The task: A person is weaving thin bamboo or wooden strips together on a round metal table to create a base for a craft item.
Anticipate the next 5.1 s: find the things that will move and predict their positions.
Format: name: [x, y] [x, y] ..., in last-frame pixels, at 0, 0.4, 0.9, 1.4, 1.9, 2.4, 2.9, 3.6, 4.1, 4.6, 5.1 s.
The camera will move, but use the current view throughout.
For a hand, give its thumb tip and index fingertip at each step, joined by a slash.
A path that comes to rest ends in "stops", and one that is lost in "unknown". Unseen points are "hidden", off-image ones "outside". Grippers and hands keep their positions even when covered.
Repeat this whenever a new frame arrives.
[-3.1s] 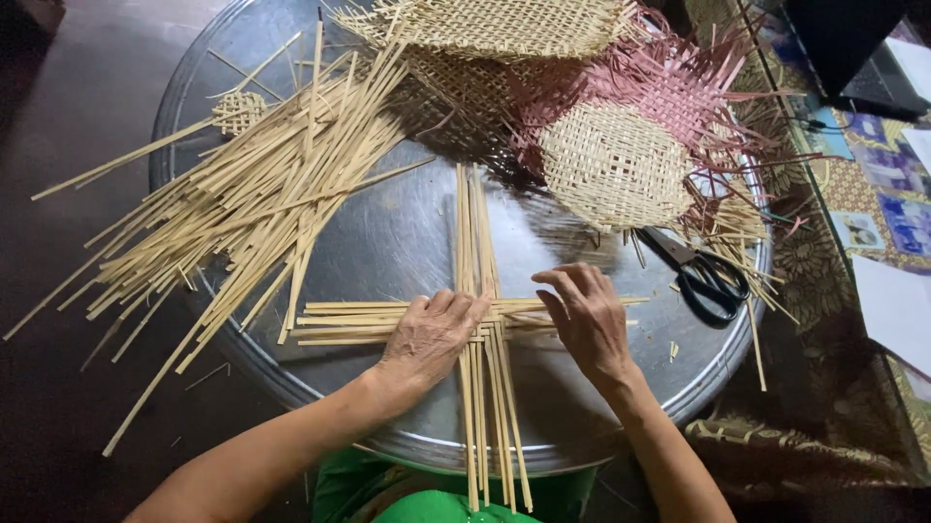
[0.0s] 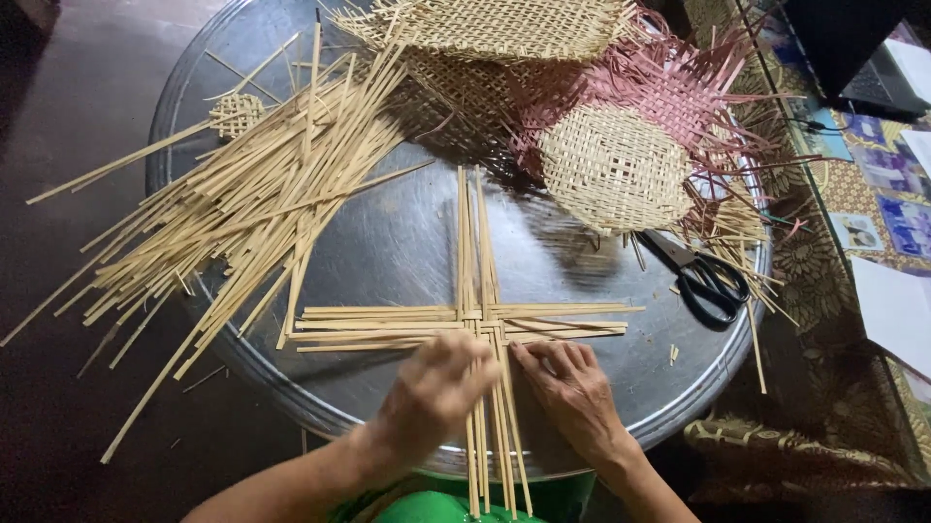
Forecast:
left hand: [479, 369]/[492, 371] [454, 300]/[463, 270] [464, 257]/[452, 219] [476, 258]/[462, 229] [485, 264]/[473, 245] [484, 266]/[468, 243] [488, 267]/[472, 241] [494, 265]/[478, 239] stops
right hand: [526, 367]/[515, 341] [526, 331]/[515, 325] [512, 259]/[501, 248] [495, 256]/[494, 237] [496, 256]/[495, 246] [496, 261]/[494, 250] [499, 262]/[502, 255] [497, 283]/[505, 258] stops

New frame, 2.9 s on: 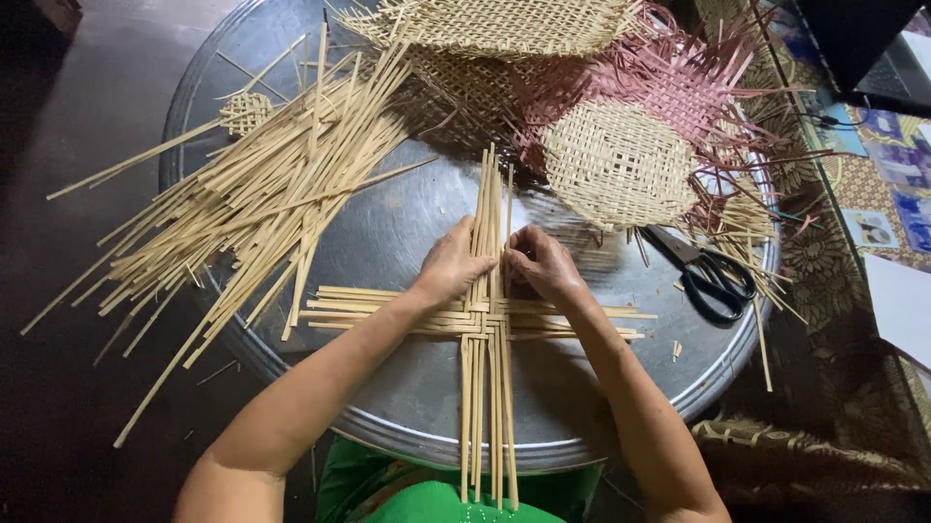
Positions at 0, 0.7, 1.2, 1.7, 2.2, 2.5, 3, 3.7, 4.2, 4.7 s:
left hand: [493, 263]/[478, 237] [499, 261]/[484, 235] [504, 267]/[490, 231] [502, 266]/[489, 230] [502, 266]/[489, 231] [499, 263]/[489, 242] [501, 266]/[493, 246] [510, 383]/[510, 327] [505, 389]/[503, 330] [505, 391]/[501, 337]
right hand: [504, 258]/[508, 251] [502, 279]/[510, 254] [507, 275]/[511, 248] [509, 279]/[511, 246] [507, 277]/[511, 253] [504, 247]/[515, 231] [496, 226]/[514, 211] [489, 231]/[501, 222] [488, 248]/[503, 252] [483, 270]/[498, 269]

